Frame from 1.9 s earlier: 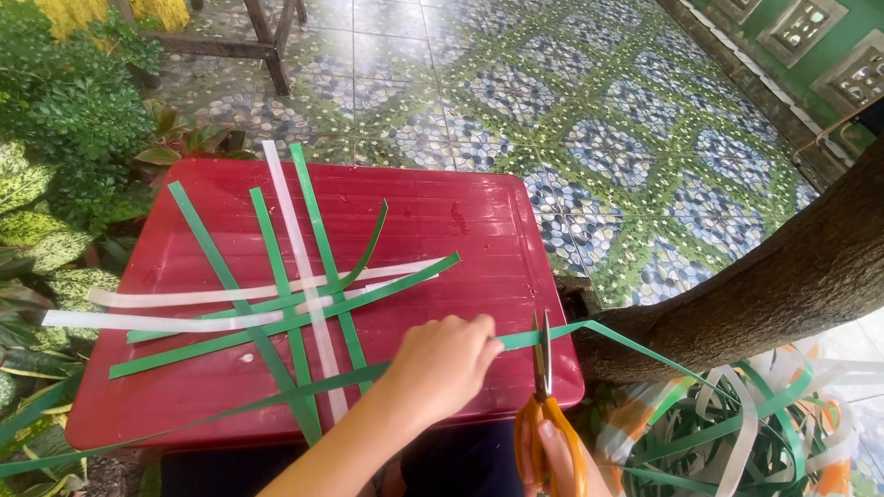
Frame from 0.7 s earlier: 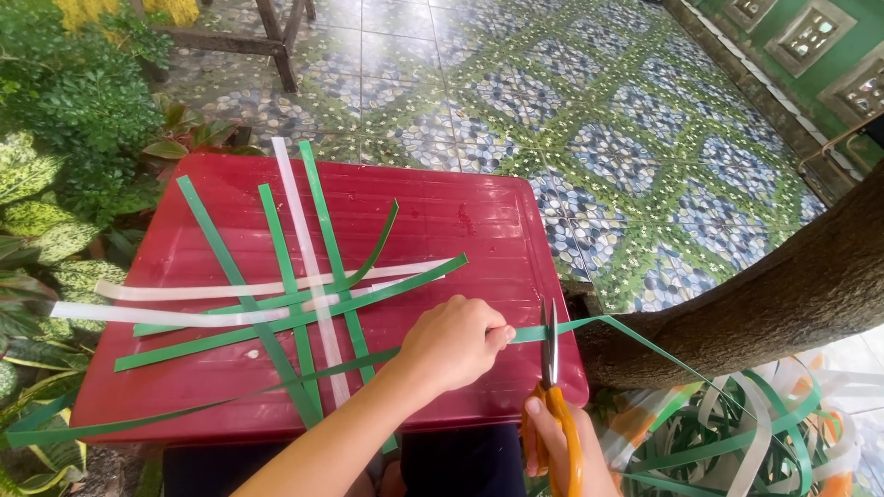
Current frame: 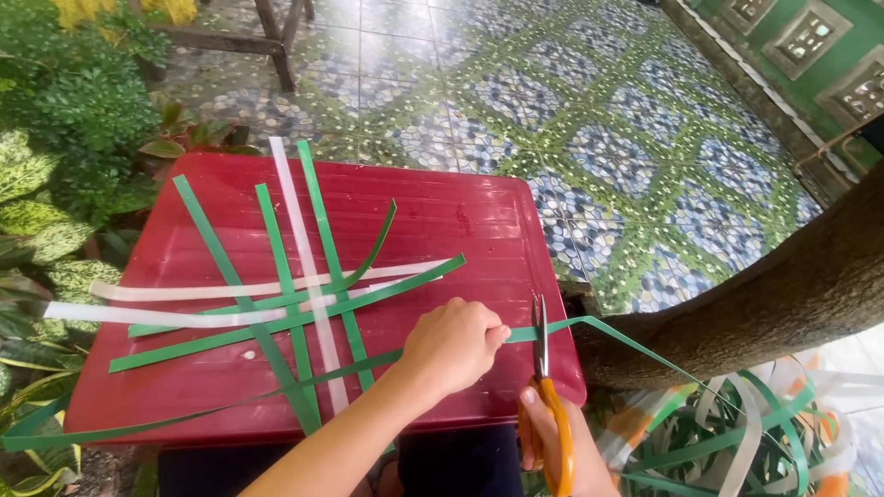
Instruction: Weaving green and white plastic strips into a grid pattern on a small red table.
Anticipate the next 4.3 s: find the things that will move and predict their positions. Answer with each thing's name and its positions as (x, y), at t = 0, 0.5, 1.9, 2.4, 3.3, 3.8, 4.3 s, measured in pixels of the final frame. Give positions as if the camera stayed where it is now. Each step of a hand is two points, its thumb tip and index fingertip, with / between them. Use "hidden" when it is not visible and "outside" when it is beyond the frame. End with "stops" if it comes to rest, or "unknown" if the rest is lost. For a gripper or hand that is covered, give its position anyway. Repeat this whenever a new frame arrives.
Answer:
orange-handled scissors: (543, 384) (543, 373) (612, 386) (564, 404) (589, 371) (599, 359) (600, 371)
long green plastic strip: (311, 381) (279, 365) (282, 431) (386, 474) (395, 342) (246, 429) (300, 454)
left hand: (505, 326)/(487, 360) (485, 324)/(459, 357) unknown
right hand: (518, 384)/(525, 446) (529, 378)/(532, 440) (543, 399)/(558, 400) (502, 424)/(518, 415) (588, 421)/(535, 387) (550, 360)/(546, 374) (538, 366)/(529, 405)

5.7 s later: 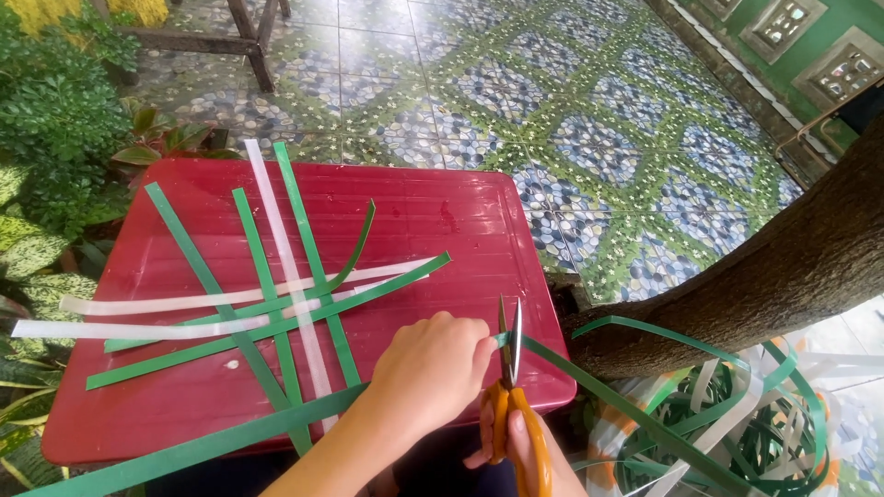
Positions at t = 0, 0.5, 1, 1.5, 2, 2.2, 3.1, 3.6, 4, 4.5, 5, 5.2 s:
orange-handled scissors: (511, 391) (513, 392) (516, 395) (514, 401) (515, 397) (513, 399) (546, 372) (508, 292) (502, 281) stops
long green plastic strip: (269, 425) (268, 412) (270, 417) (269, 416) (266, 426) (266, 423) (235, 396) (450, 341) (295, 171) (450, 187) (405, 285) (393, 295)
left hand: (494, 340)/(481, 365) (497, 333)/(486, 358) (498, 345)/(479, 376) (493, 349)/(474, 380) (486, 351)/(471, 380) (488, 353)/(468, 382) (460, 345)/(438, 370) (381, 356)/(429, 335) (422, 388)/(438, 397) (480, 445)/(476, 451) (326, 327)/(313, 299) (357, 336)/(322, 283)
right hand: (508, 410)/(475, 422) (496, 402)/(495, 454) (490, 399)/(494, 444) (493, 413)/(504, 447) (491, 408)/(508, 439) (490, 411)/(511, 441) (520, 380)/(531, 422) (506, 314)/(532, 330) (501, 303)/(523, 307) (467, 285)/(446, 280) (408, 304)/(408, 294) (395, 315)/(395, 295)

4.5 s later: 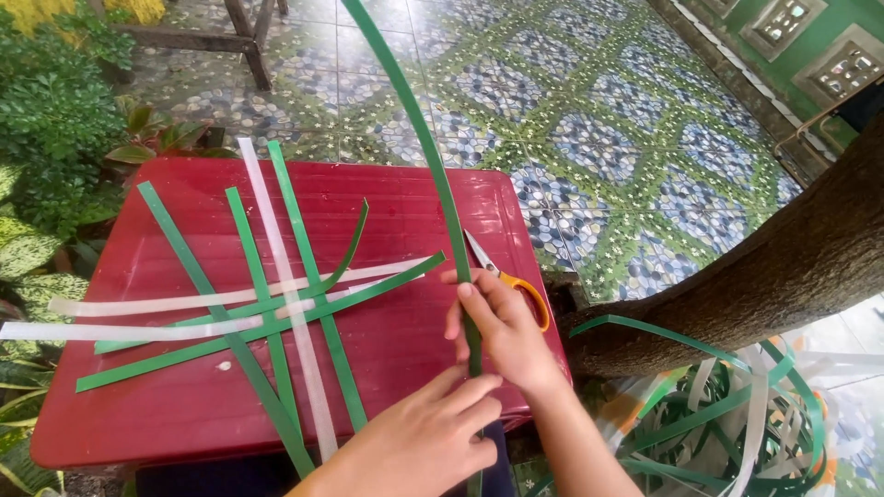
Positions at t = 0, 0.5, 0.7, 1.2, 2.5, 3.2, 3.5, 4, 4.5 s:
long green plastic strip: (442, 186) (398, 285) (386, 295) (441, 252) (334, 259) (341, 257) (378, 268) (393, 222) (438, 214)
woven grid of green and white strips: (278, 311) (283, 307) (283, 309) (288, 308) (290, 305) (291, 306) (297, 319) (296, 329) (305, 326)
left hand: (472, 448)/(469, 454) (318, 328)/(305, 300) (350, 338)/(314, 283) (347, 343)/(331, 287) (292, 359)/(291, 315) (289, 351)/(295, 313) (281, 364)/(303, 324) (315, 372)/(307, 339) (321, 363)/(306, 346)
right hand: (460, 286)/(439, 281) (402, 305)/(401, 294) (388, 316)/(388, 295) (431, 292)/(441, 264) (361, 302)/(359, 291) (362, 300)/(372, 295) (366, 287)/(392, 302) (378, 254)/(379, 284) (419, 234)/(423, 217)

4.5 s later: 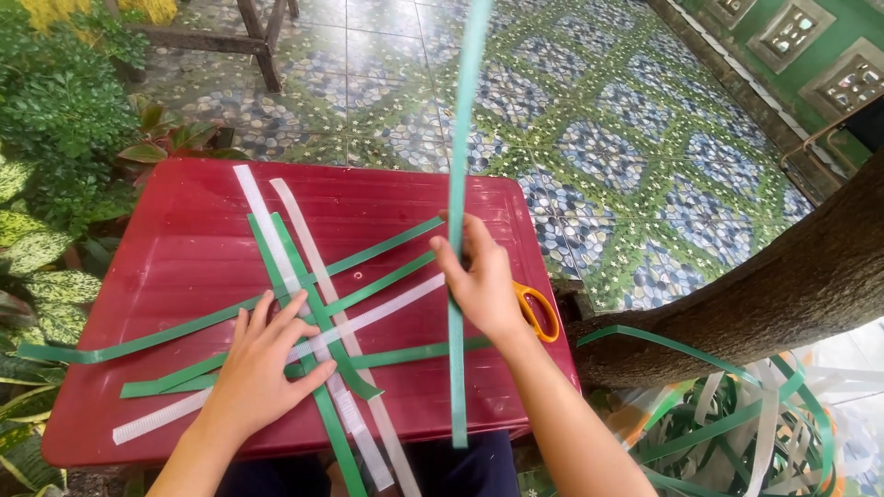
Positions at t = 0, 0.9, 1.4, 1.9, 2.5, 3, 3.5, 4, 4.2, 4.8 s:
long green plastic strip: (456, 221) (448, 245) (422, 262) stops
woven grid of green and white strips: (318, 329) (254, 334) (276, 340) (307, 340) (306, 340) (310, 339) (309, 332) (312, 334) stops
left hand: (333, 366)/(318, 348) (258, 369)/(257, 347) (278, 374)/(277, 354) (309, 374)/(306, 356) (307, 368)/(301, 340) (310, 364)/(304, 319) (287, 367)/(285, 318) (286, 360)/(289, 324) (286, 361)/(289, 330) (288, 361)/(293, 333)
right hand: (435, 240)/(439, 223) (460, 289)/(458, 261) (420, 268)/(447, 214) (337, 383)/(325, 321) (332, 367)/(327, 323) (331, 363)/(336, 327) (337, 344)/(341, 321) (333, 349)/(335, 309) (336, 343)/(337, 311) (337, 344)/(341, 317)

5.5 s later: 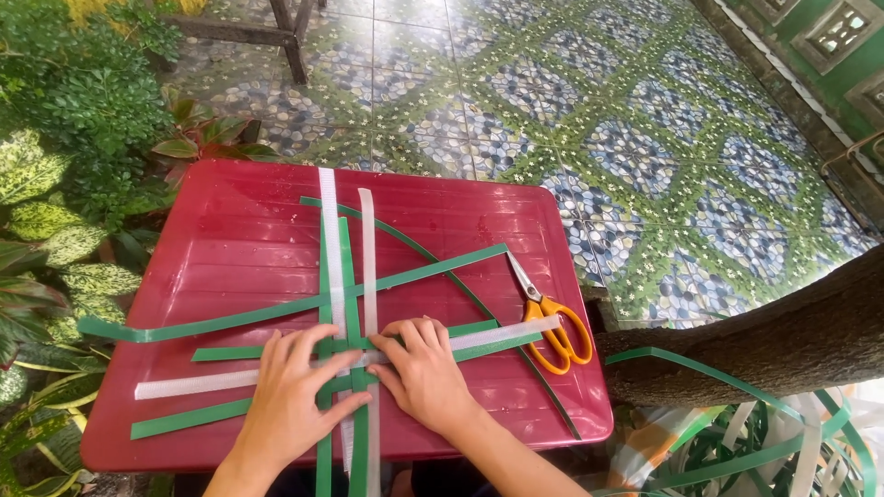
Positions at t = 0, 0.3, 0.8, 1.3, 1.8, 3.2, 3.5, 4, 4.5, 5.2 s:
left hand: (371, 397)/(359, 357) (377, 430)/(367, 355) (375, 431)/(368, 354) (377, 433)/(351, 336) (378, 432)/(352, 340) (377, 432)/(351, 331) (378, 432)/(357, 335) (379, 431)/(357, 336) stops
right hand: (369, 364)/(371, 334) (370, 365)/(373, 335) (371, 367)/(373, 333) (371, 366)/(375, 335) (371, 365)/(376, 338) (389, 318)/(394, 299) (398, 313)/(386, 301) (400, 315)/(381, 304) (358, 348)/(383, 322) (359, 375)/(377, 314)

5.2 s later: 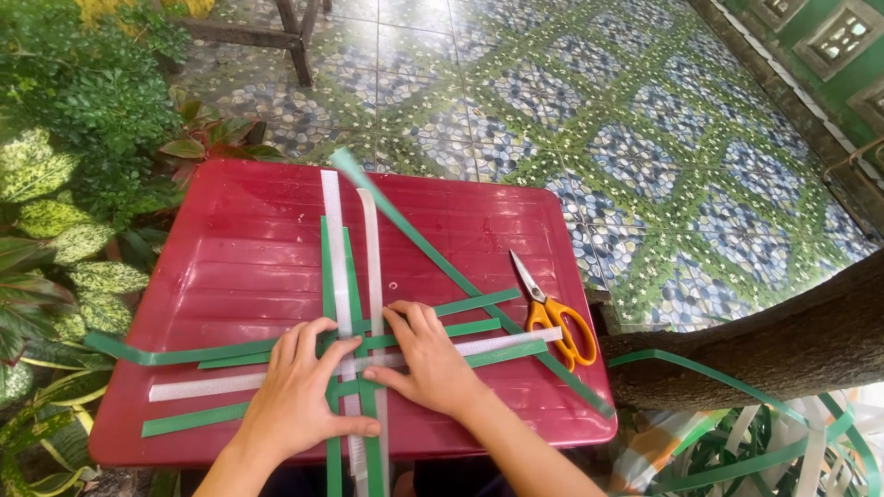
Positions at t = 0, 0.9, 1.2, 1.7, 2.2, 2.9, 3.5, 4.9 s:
left hand: (384, 429)/(357, 339) (386, 432)/(346, 319) (382, 432)/(349, 324) (383, 432)/(350, 323) (385, 428)/(346, 328) (327, 398)/(329, 321) (335, 401)/(332, 322) (372, 415)/(346, 329)
right hand: (364, 372)/(381, 312) (368, 391)/(391, 318) (375, 402)/(384, 320) (382, 403)/(376, 320) (378, 401)/(377, 318) (392, 397)/(379, 321) (382, 397)/(377, 318) (384, 389)/(373, 326)

